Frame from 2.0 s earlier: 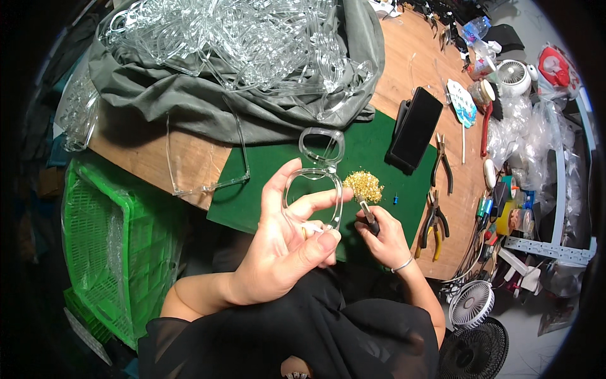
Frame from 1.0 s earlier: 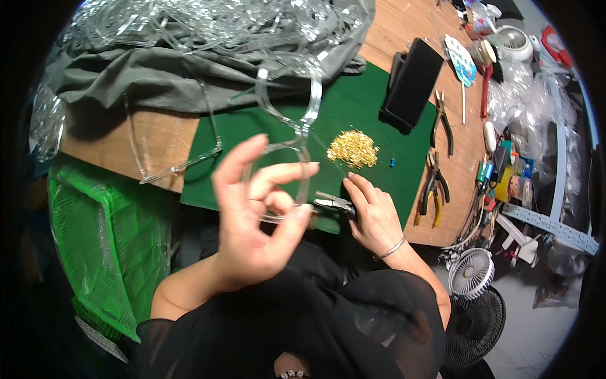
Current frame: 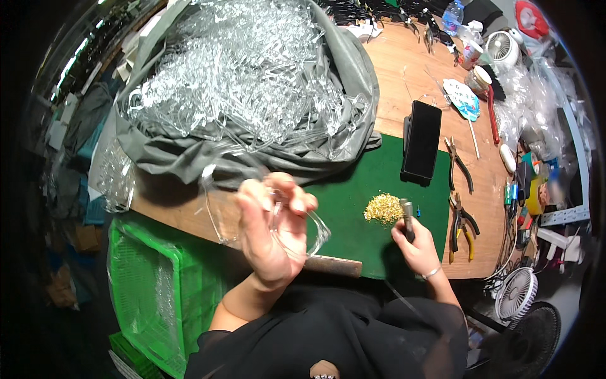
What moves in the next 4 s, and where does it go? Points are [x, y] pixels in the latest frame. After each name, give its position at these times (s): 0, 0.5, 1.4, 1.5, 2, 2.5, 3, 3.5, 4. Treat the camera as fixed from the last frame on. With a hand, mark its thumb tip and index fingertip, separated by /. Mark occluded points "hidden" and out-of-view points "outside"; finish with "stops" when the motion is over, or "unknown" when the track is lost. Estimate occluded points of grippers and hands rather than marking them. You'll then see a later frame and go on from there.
clear plastic eyeglass frame: [270, 201] [279, 240] [296, 227] [296, 228] [286, 235] [281, 247] [277, 240] [343, 253] [364, 260]
black-handled pliers with white padded jaw: [408, 223] [326, 285] [329, 277] [329, 278] [330, 275] [333, 278] [342, 279] [390, 224] [414, 220]
left hand: [235, 197]/[266, 207] [257, 282]/[268, 233] [274, 263]/[288, 216] [274, 263]/[288, 216] [261, 260]/[278, 236] [256, 278]/[277, 252] [244, 267]/[262, 231] [343, 265]/[335, 225] [364, 278]/[370, 245]
right hand: [393, 234]/[395, 234] [318, 308]/[306, 313] [321, 299]/[310, 304] [321, 298]/[309, 303] [320, 296]/[311, 299] [321, 295]/[318, 304] [336, 295]/[330, 298] [392, 231]/[394, 225] [398, 234]/[400, 229]

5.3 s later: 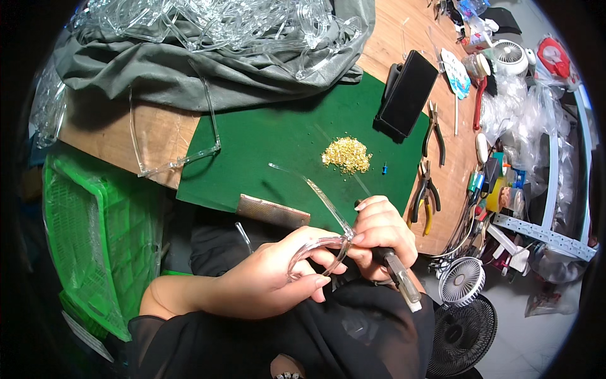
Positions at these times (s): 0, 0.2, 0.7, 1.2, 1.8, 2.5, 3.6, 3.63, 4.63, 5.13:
clear plastic eyeglass frame: [329, 244] [318, 240] [314, 238] [312, 228] [316, 226] [309, 226] [331, 246] [331, 246] [319, 245] [319, 245]
black-handled pliers with white padded jaw: [395, 266] [388, 246] [356, 263] [349, 250] [355, 251] [349, 177] [394, 267] [394, 267] [361, 258] [356, 267]
left hand: [324, 282]/[339, 239] [316, 278]/[332, 240] [312, 275]/[319, 241] [315, 266]/[318, 236] [317, 265]/[322, 239] [308, 265]/[313, 224] [322, 285]/[337, 244] [322, 285]/[337, 244] [313, 282]/[324, 250] [315, 281]/[323, 250]
right hand: [340, 249]/[356, 234] [351, 252]/[359, 237] [341, 279]/[345, 272] [334, 263]/[351, 268] [340, 265]/[350, 265] [348, 185]/[354, 177] [340, 246]/[353, 239] [340, 247]/[352, 239] [347, 275]/[343, 263] [343, 285]/[345, 276]

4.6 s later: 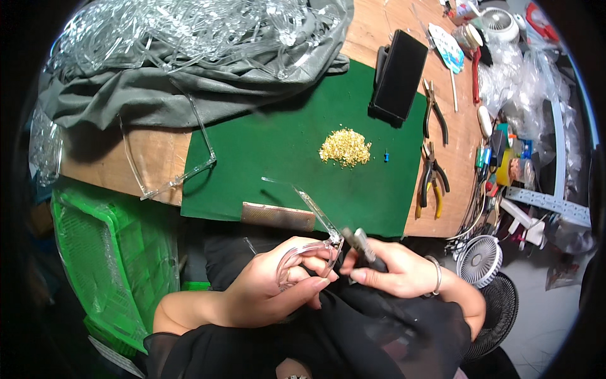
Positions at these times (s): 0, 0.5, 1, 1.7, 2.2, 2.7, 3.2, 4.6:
clear plastic eyeglass frame: [321, 246] [321, 247] [325, 243] [322, 242] [335, 252] [340, 258] [338, 257] [315, 240]
black-handled pliers with white padded jaw: [367, 254] [362, 263] [363, 262] [394, 231] [402, 255] [407, 267] [406, 262] [368, 241]
left hand: [318, 285]/[327, 251] [320, 284]/[327, 251] [323, 284]/[331, 257] [324, 281]/[328, 253] [334, 289]/[343, 257] [334, 293]/[343, 262] [331, 292]/[342, 262] [317, 281]/[324, 243]
right hand: [355, 272]/[350, 261] [350, 284]/[353, 273] [351, 287]/[345, 280] [365, 256]/[363, 246] [348, 254]/[356, 245] [348, 257]/[359, 248] [347, 262]/[356, 246] [352, 259]/[353, 245]

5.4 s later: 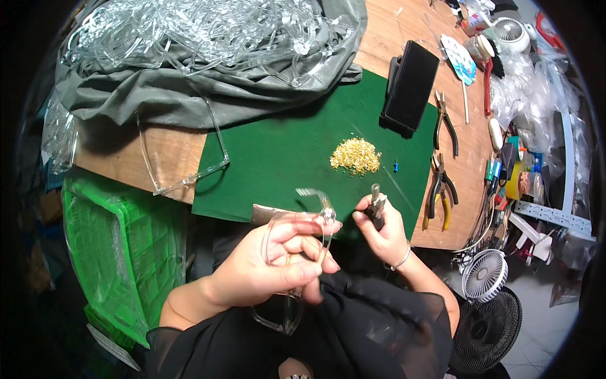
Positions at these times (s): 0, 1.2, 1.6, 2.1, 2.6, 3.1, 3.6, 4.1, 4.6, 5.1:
clear plastic eyeglass frame: [310, 248] [318, 189] [321, 199] [324, 209] [335, 211] [344, 211] [338, 213] [322, 197] [316, 199] [335, 200]
black-handled pliers with white padded jaw: [377, 209] [356, 176] [400, 231] [378, 285] [389, 280] [384, 274] [391, 277] [401, 214] [357, 184] [403, 217]
left hand: [314, 276]/[329, 227] [328, 249]/[321, 189] [332, 264]/[326, 207] [329, 276]/[328, 214] [333, 278]/[333, 220] [330, 277]/[331, 224] [334, 283]/[333, 224] [329, 267]/[325, 206] [328, 273]/[320, 207] [333, 265]/[336, 210]
right hand: [356, 217]/[359, 207] [354, 186]/[360, 178] [359, 221]/[365, 222] [333, 259]/[337, 251] [330, 261]/[341, 251] [329, 259]/[341, 252] [332, 262]/[342, 253] [363, 206]/[369, 201] [359, 191]/[361, 182] [362, 216]/[368, 215]

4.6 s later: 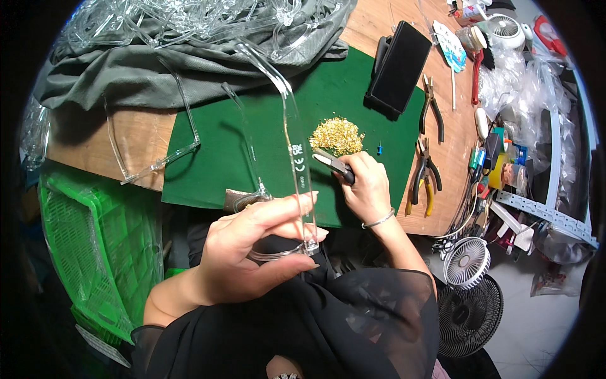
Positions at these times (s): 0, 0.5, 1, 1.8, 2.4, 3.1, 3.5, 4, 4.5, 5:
clear plastic eyeglass frame: [297, 185] [319, 186] [328, 191] [335, 198] [331, 199] [325, 207] [318, 204] [320, 197] [317, 196] [308, 198]
black-handled pliers with white padded jaw: [339, 167] [392, 206] [387, 276] [392, 266] [382, 273] [357, 240] [366, 216] [356, 211] [356, 198] [359, 232]
left hand: [312, 269]/[301, 194] [317, 259]/[320, 197] [320, 267]/[321, 205] [321, 272]/[325, 212] [317, 269]/[321, 214] [316, 279]/[321, 217] [315, 267]/[318, 209] [314, 255]/[315, 202] [316, 265]/[315, 205] [305, 271]/[309, 213]
right hand: [340, 174]/[343, 165] [347, 203]/[354, 202] [317, 249]/[330, 241] [321, 262]/[332, 245] [319, 254]/[330, 246] [345, 247]/[341, 228] [328, 243]/[315, 234] [316, 233]/[311, 227] [318, 232]/[320, 233] [342, 236]/[343, 220]

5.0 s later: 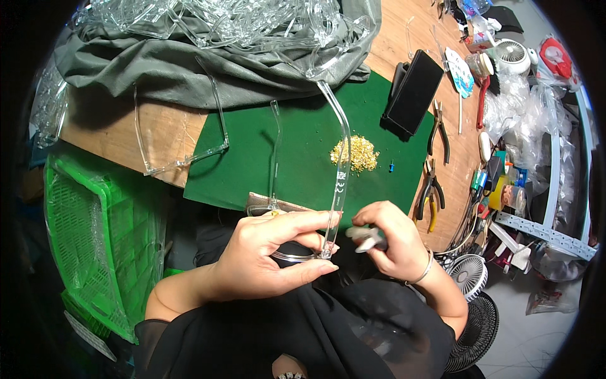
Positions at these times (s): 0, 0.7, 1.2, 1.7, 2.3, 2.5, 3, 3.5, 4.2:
clear plastic eyeglass frame: [334, 204] [340, 218] [332, 197] [328, 190] [337, 193] [347, 205] [353, 203] [355, 205] [354, 208]
black-handled pliers with white padded jaw: [372, 239] [347, 252] [369, 175] [364, 178] [392, 185] [396, 266] [397, 268] stops
left hand: [326, 269]/[335, 217] [318, 262]/[335, 224] [330, 268]/[335, 206] [330, 264]/[336, 201] [331, 257]/[338, 203] [334, 266]/[341, 211] [338, 270]/[344, 213] [338, 269]/[347, 215] [336, 275]/[345, 219]
right hand: [357, 243]/[359, 228] [347, 257]/[358, 243] [368, 186]/[372, 178] [362, 186]/[365, 179] [364, 197]/[367, 193] [343, 238]/[353, 238] [336, 252]/[347, 241] [338, 254]/[346, 243] [345, 265]/[351, 240]

